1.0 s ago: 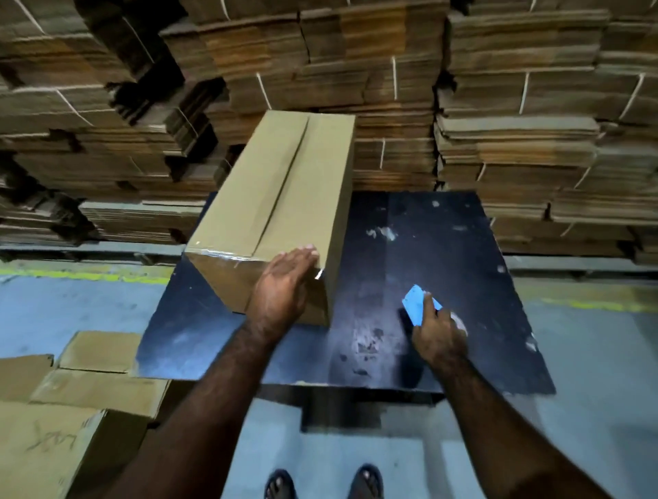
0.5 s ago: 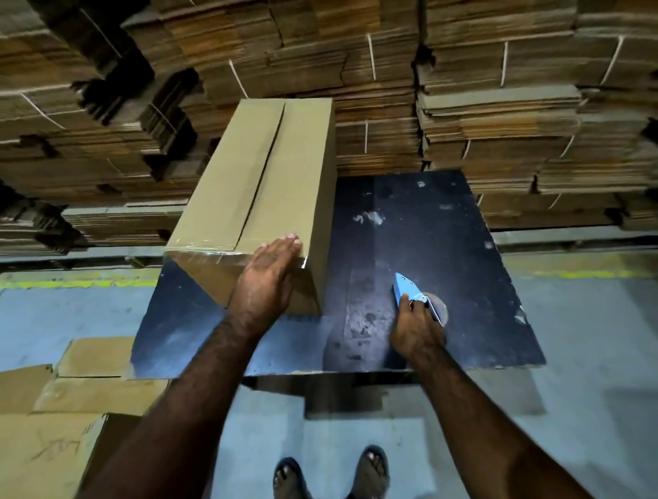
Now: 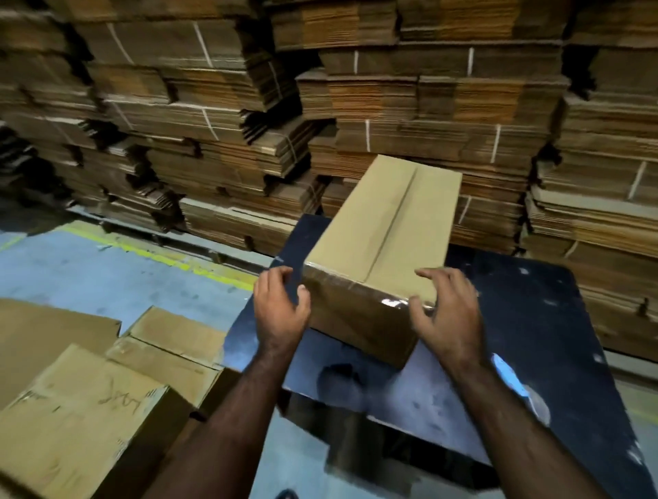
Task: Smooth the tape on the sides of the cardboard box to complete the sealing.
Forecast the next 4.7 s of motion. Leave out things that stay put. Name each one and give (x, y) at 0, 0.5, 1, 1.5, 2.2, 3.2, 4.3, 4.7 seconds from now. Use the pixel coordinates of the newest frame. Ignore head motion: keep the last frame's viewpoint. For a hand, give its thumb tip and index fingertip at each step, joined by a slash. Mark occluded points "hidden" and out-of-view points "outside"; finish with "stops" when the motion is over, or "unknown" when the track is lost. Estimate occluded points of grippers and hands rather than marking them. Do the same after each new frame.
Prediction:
left hand: (301, 287)/(290, 275) (306, 280)/(298, 274) (295, 267)/(297, 266) (289, 295)/(283, 255) (290, 264)/(308, 268) (317, 269)/(327, 247) (334, 272)/(346, 259) (342, 276)/(353, 258)
right hand: (416, 296)/(419, 272) (307, 288)/(316, 249) (306, 260)/(321, 250) (306, 260)/(322, 249) (310, 261)/(322, 249) (338, 281)/(347, 261) (362, 270)/(376, 261) (367, 276)/(383, 266)

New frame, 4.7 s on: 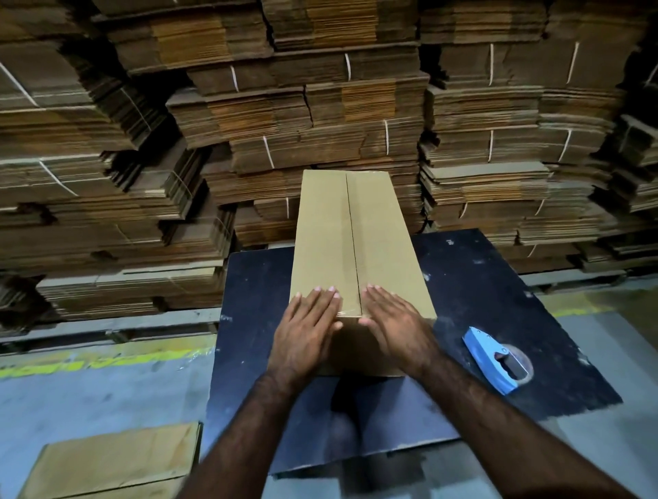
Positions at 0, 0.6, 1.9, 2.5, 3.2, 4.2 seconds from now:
left hand: (334, 320)/(335, 295) (361, 318)/(357, 293) (439, 315)/(416, 285) (456, 317)/(434, 287) (437, 314)/(428, 296) (404, 338)/(417, 296)
right hand: (363, 311)/(366, 291) (385, 311)/(382, 285) (452, 308)/(446, 289) (447, 300)/(444, 306) (457, 296)/(443, 301) (434, 315)/(426, 289)

